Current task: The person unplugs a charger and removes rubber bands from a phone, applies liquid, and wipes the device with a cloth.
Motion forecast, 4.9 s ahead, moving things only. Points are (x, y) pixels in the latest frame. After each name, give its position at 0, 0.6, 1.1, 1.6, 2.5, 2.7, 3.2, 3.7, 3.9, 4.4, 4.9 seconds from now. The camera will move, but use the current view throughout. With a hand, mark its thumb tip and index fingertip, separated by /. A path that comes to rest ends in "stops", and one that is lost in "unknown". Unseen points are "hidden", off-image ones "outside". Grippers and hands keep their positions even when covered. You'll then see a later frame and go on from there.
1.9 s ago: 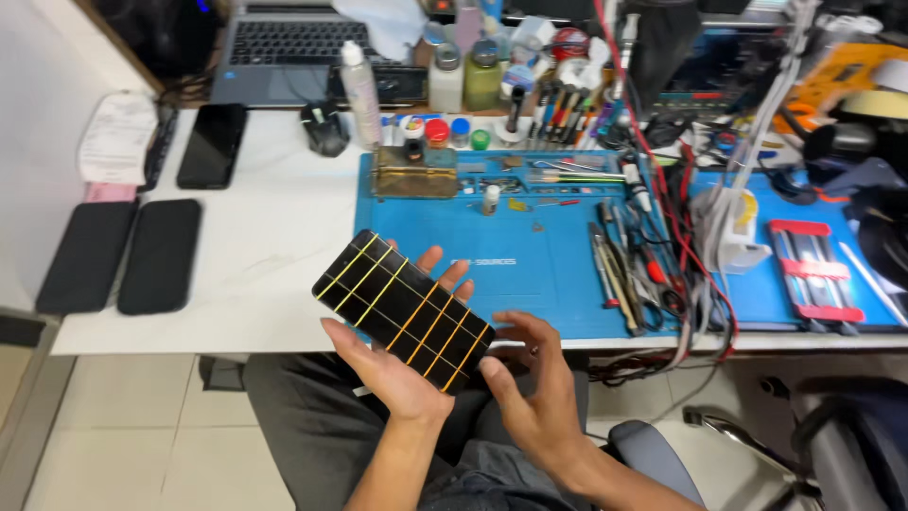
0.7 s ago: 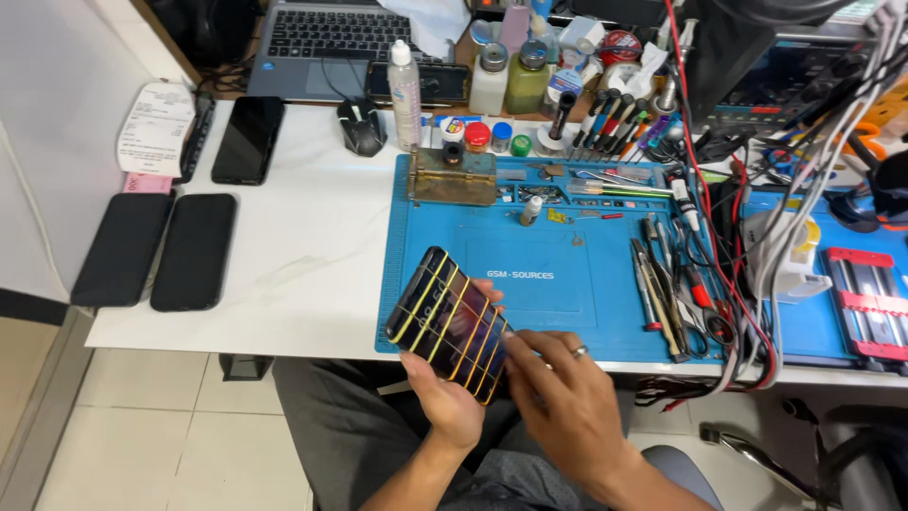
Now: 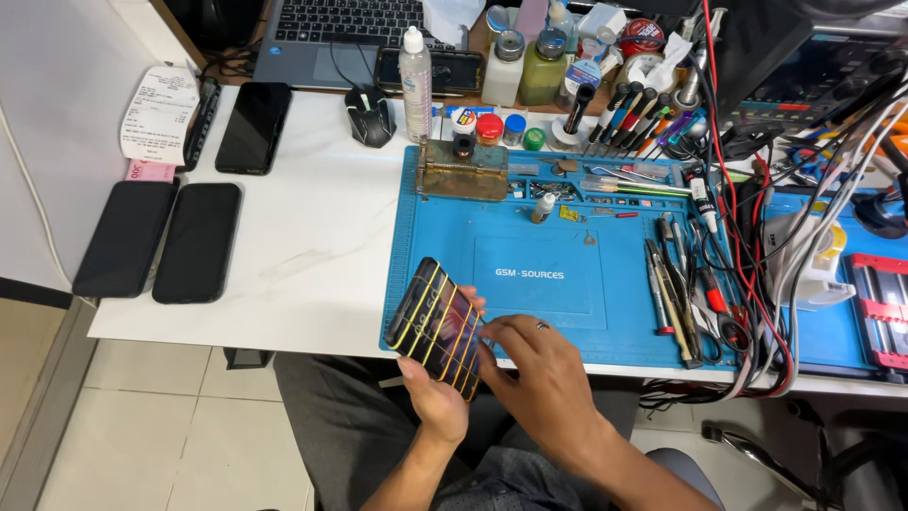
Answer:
black smartphone with sticker on back: (436, 329) (459, 354) (412, 335) (452, 375) (425, 328) (406, 320) (389, 312) (374, 291) (318, 281) (422, 305) (412, 309)
yellow and orange rubber bands: (438, 331) (459, 359) (415, 340) (448, 374) (434, 363) (422, 351) (407, 342) (419, 374) (511, 417) (441, 307) (446, 341)
left hand: (403, 373)/(459, 302) (397, 319)/(499, 310) (382, 323)/(433, 295) (418, 360)/(479, 340) (378, 303)/(452, 294) (358, 297)/(426, 278) (340, 297)/(399, 270) (304, 276)/(370, 251) (259, 287)/(314, 248) (376, 289)/(434, 265) (349, 283)/(424, 263)
right hand: (485, 349)/(484, 341) (602, 299)/(593, 314) (586, 272)/(570, 254) (453, 297)/(444, 298) (532, 224)/(525, 211) (493, 271)/(486, 260) (435, 386)/(423, 372) (456, 395)/(461, 409) (498, 375)/(490, 376) (459, 316)/(444, 311) (473, 357)/(473, 368)

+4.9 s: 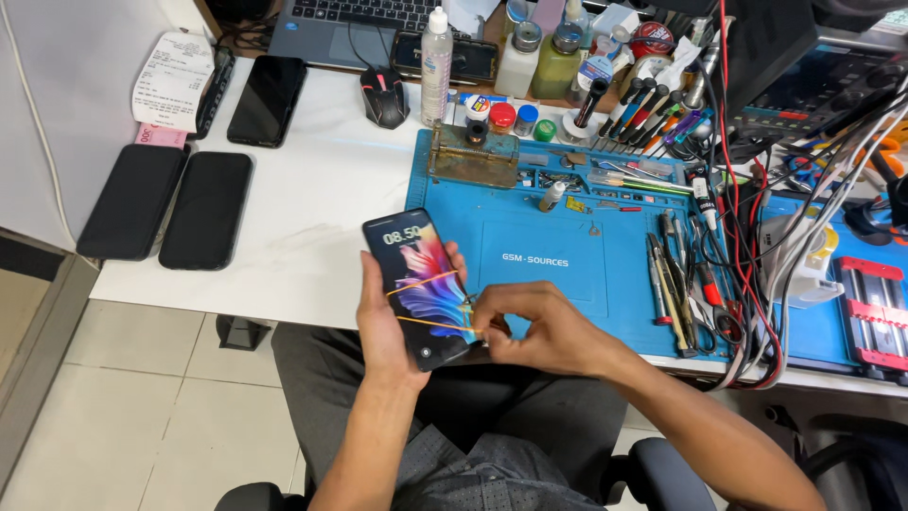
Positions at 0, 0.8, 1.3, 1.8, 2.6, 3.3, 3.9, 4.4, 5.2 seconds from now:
black smartphone with sticker on back: (421, 288) (456, 258) (453, 251) (463, 259) (494, 283) (479, 295) (491, 288) (490, 287) (483, 286)
yellow and orange rubber bands: (457, 318) (699, 45) hidden hidden hidden hidden hidden hidden hidden
left hand: (362, 259)/(435, 244) (420, 231)/(470, 226) (416, 231)/(471, 224) (404, 230)/(484, 228) (444, 269)/(516, 260) (429, 285)/(506, 257) (441, 278)/(513, 243) (440, 275)/(508, 238) (436, 275)/(502, 238)
right hand: (483, 335)/(483, 345) (698, 37)/(714, 33) (686, 44)/(695, 42) (803, 173)/(787, 172) (541, 349)/(505, 313) (554, 383)/(520, 360) (548, 351)/(538, 317) (568, 362)/(549, 326) (563, 352)/(544, 324)

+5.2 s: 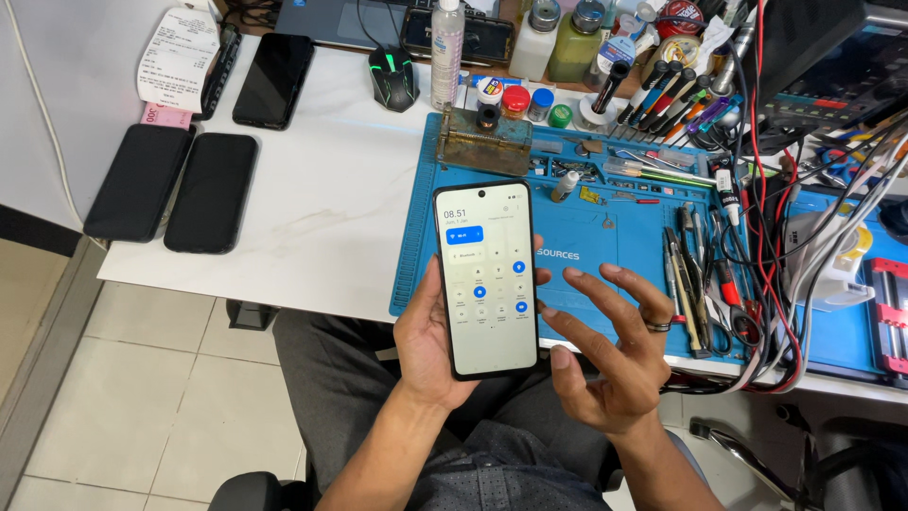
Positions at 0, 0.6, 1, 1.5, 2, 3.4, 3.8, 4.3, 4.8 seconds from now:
black smartphone with sticker on back: (485, 280) (484, 279) (479, 278) (484, 279) (476, 279) (453, 289) (456, 291) (436, 284) (396, 300)
left hand: (436, 267)/(508, 230) (434, 269)/(506, 231) (427, 271)/(500, 232) (432, 274)/(509, 238) (427, 265)/(499, 235) (400, 278)/(490, 255) (401, 282)/(495, 258) (382, 282)/(463, 253) (338, 288)/(430, 259)
right hand: (566, 352)/(548, 322) (563, 349)/(546, 322) (541, 350)/(532, 309) (508, 406)/(492, 357) (542, 382)/(523, 348) (528, 360)/(521, 307) (536, 354)/(531, 304) (539, 309)/(535, 270) (438, 62)/(470, 1)

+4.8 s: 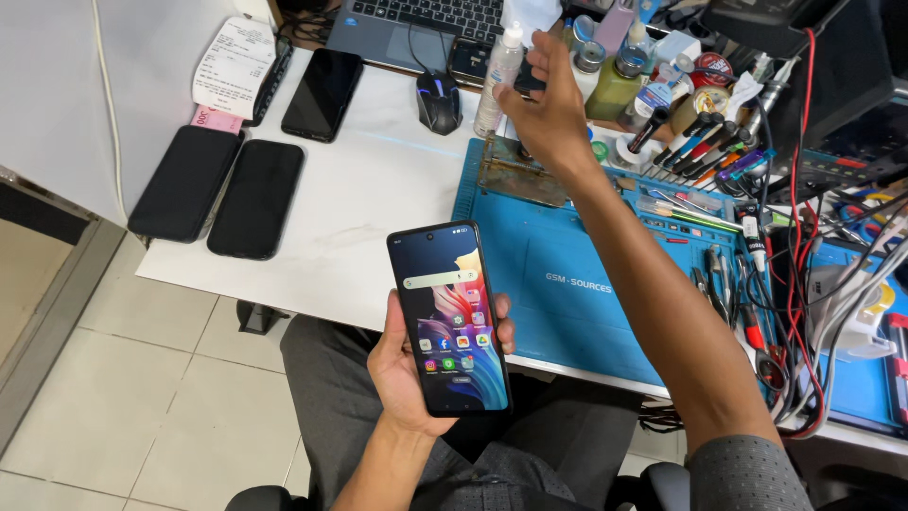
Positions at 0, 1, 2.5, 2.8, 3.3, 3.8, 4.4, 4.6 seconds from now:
black smartphone with sticker on back: (450, 319) (531, 326) (569, 359) (570, 359) (578, 360) stops
left hand: (394, 303)/(484, 281) (487, 314)/(513, 279) (529, 332)/(538, 290) (531, 333)/(535, 287) (536, 335)/(538, 289) stops
right hand: (498, 93)/(535, 39) (599, 329)/(528, 304) (621, 356)/(536, 346) (621, 358)/(541, 349) (629, 358)/(548, 358) (628, 360)/(553, 363) (622, 357)/(541, 356) (629, 360)/(546, 355)

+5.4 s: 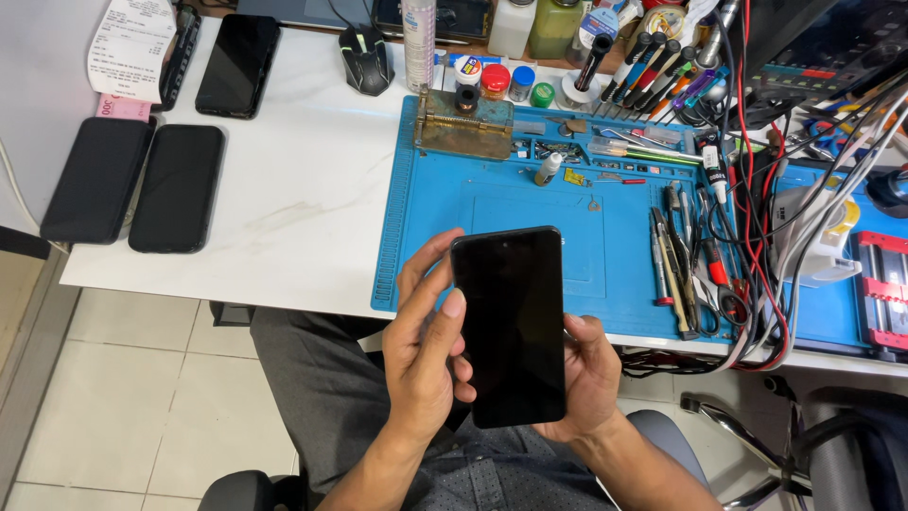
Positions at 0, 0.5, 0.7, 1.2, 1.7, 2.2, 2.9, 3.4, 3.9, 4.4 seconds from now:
black smartphone with sticker on back: (509, 326) (506, 326) (506, 325) (507, 324) (509, 325) (525, 315) (495, 265) stops
clear squeeze bottle with white cap: (418, 37) (418, 37) (418, 37) (418, 37) (418, 37) (418, 37) (382, 3) (474, 367) (479, 335) (581, 267)
left hand: (455, 306)/(465, 255) (453, 305)/(464, 254) (454, 304)/(464, 255) (455, 304)/(467, 255) (457, 303)/(467, 255) (395, 70)/(371, 23) outside (464, 376)/(492, 315) (453, 355)/(470, 295) (345, 279)/(363, 284)
right hand: (567, 318)/(484, 329) (567, 316)/(477, 328) (567, 318)/(485, 317) (569, 318)/(477, 326) (570, 319)/(483, 315) (584, 312)/(500, 300) (483, 310)/(479, 253) (491, 407)/(467, 325) (480, 379)/(478, 317) (590, 285)/(566, 265)

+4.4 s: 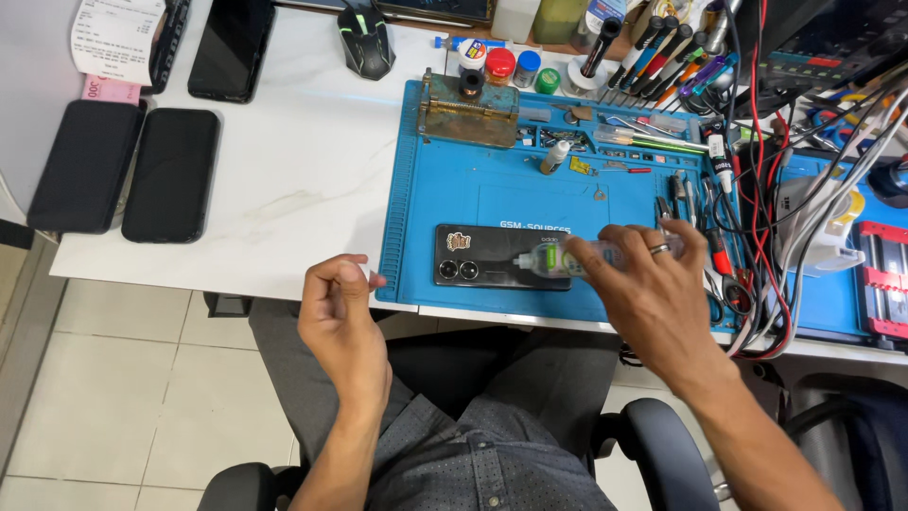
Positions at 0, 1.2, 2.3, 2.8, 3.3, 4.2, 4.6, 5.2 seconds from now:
clear squeeze bottle with white cap: (585, 257) (524, 285) (422, 14) stops
white wiping cloth: outside outside outside outside outside (529, 247) (501, 243) (486, 266)
left hand: (348, 270)/(366, 275) (461, 319)/(474, 283) (361, 256)/(364, 240) (358, 251)/(366, 238) (384, 272)/(392, 244) (464, 303)/(460, 264) (475, 305)/(463, 221) (472, 307)/(448, 233)
right hand: (594, 275)/(570, 255) (521, 317)/(513, 274) outside outside outside (535, 281)/(521, 265) (516, 280)/(491, 267) (493, 279)/(478, 269)

